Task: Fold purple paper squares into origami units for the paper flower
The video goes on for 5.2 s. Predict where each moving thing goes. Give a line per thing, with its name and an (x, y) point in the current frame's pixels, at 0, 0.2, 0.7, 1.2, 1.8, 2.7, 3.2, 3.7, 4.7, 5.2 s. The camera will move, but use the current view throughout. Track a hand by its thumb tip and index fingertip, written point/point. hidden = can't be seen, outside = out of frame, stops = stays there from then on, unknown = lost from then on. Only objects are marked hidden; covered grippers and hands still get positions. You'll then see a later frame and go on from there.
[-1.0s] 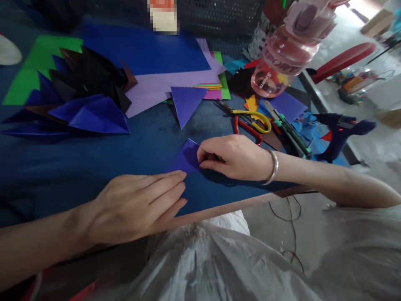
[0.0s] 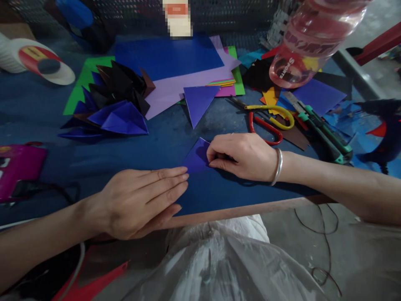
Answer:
purple paper square: (200, 157) (199, 157) (198, 159) (200, 159) (196, 169) (185, 160) (180, 151) (193, 162) (195, 165) (195, 164)
left hand: (170, 201)/(194, 188) (164, 200)/(191, 188) (155, 197)/(175, 189) (160, 153)/(171, 152) (195, 146)/(194, 140) (177, 141)/(191, 122) (174, 136)/(180, 125) (180, 160)/(188, 131) (181, 180)/(192, 170) (175, 161)/(184, 161)
right hand: (211, 161)/(211, 163) (211, 161)/(211, 163) (211, 160)/(212, 163) (207, 143)/(218, 146) (208, 157)/(214, 161) (218, 166)/(214, 172) (206, 176)/(194, 165) (216, 167)/(212, 170) (208, 173)/(210, 169) (206, 156)/(212, 155)

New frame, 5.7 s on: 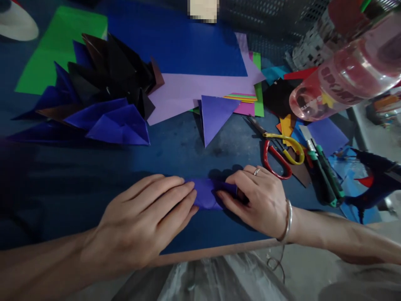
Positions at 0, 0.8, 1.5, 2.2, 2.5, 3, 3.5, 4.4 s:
left hand: (187, 204)/(197, 197) (194, 238)/(216, 211) (195, 240)/(212, 212) (196, 238)/(213, 211) (198, 236)/(213, 210) (196, 235)/(213, 209) (197, 233)/(213, 209) (199, 232)/(213, 209)
right hand: (217, 188)/(226, 189) (217, 188)/(226, 185) (218, 187)/(226, 188) (220, 184)/(228, 188) (220, 184)/(227, 187) (218, 184)/(228, 185) (221, 182)/(228, 182) (209, 208)/(220, 177)

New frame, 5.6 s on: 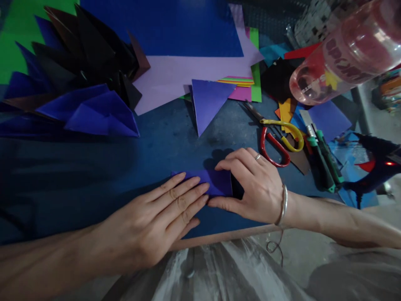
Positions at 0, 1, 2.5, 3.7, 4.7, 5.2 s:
purple paper square: (204, 181) (204, 181) (208, 184) stops
left hand: (194, 219)/(209, 197) (197, 221)/(209, 197) (198, 221)/(210, 196) (175, 218)/(209, 204) (206, 196)/(183, 220) (207, 200)/(185, 220)
right hand: (205, 197)/(216, 168) (220, 206)/(214, 202) (243, 207)/(223, 197) (241, 205)/(222, 203) (240, 201)/(221, 202) (238, 197)/(219, 199)

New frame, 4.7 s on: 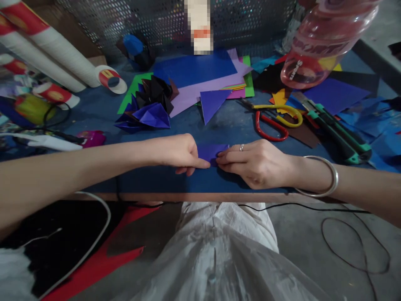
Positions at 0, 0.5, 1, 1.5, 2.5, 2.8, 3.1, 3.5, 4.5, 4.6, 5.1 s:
left hand: (209, 166)/(188, 175) (210, 169)/(190, 175) (194, 172)/(168, 176) (189, 145)/(182, 150) (193, 180)/(201, 166) (193, 180)/(200, 166) (192, 179)/(200, 166) (190, 178)/(200, 165) (190, 181)/(202, 165) (194, 182)/(205, 164) (197, 186)/(206, 172)
right hand: (235, 166)/(222, 172) (235, 166)/(221, 171) (235, 167)/(221, 172) (236, 167)/(219, 171) (218, 165)/(205, 167) (220, 166)/(209, 168) (225, 166)/(215, 169) (234, 168)/(225, 170) (230, 169)/(217, 171) stops

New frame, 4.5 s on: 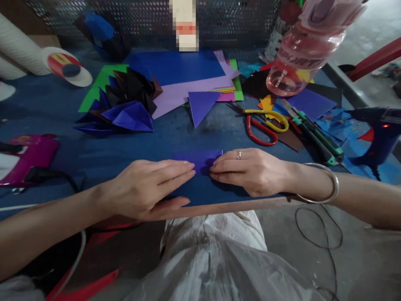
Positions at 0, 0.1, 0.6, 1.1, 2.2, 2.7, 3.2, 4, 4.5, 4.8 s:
purple paper square: (199, 161) (199, 161) (198, 162) (197, 162) (197, 160) (199, 161) (201, 161) (200, 161) (181, 160) (185, 156)
left hand: (183, 194)/(196, 174) (187, 195)/(199, 173) (191, 199)/(199, 181) (175, 199)/(191, 181) (190, 194)/(199, 175) (183, 196)/(200, 175) (181, 194)/(201, 174) (182, 176)/(197, 168) (200, 136)/(198, 139) (196, 158)/(204, 147)
right hand: (228, 178)/(211, 180) (229, 176)/(213, 182) (230, 177)/(213, 181) (230, 177)/(213, 182) (221, 176)/(201, 173) (217, 182)/(214, 180) (229, 180)/(224, 180) (216, 156)/(210, 143) (203, 147)/(195, 147) (204, 139)/(194, 141)

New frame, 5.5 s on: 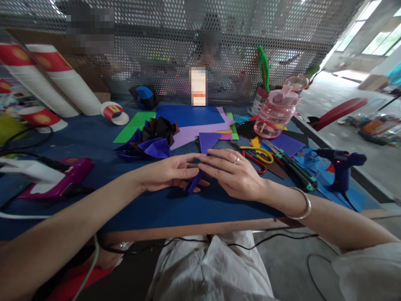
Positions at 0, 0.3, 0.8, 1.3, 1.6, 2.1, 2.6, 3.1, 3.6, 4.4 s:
purple paper square: (197, 178) (196, 179) (198, 172) (202, 174) (206, 181) (209, 186) (206, 181) (208, 184) stops
left hand: (203, 172)/(212, 160) (202, 171)/(210, 160) (199, 170)/(208, 157) (195, 176)/(201, 151) (183, 192)/(213, 173) (193, 202)/(208, 192) (190, 182)/(198, 177) (201, 212)/(212, 197) (202, 213)/(213, 196) (202, 211)/(213, 193)
right hand: (213, 174)/(197, 168) (216, 172)/(200, 167) (216, 172)/(205, 170) (218, 179)/(214, 183) (225, 182)/(220, 187) (220, 199)/(224, 199) (212, 175)/(220, 178) (213, 176)/(220, 180) stops

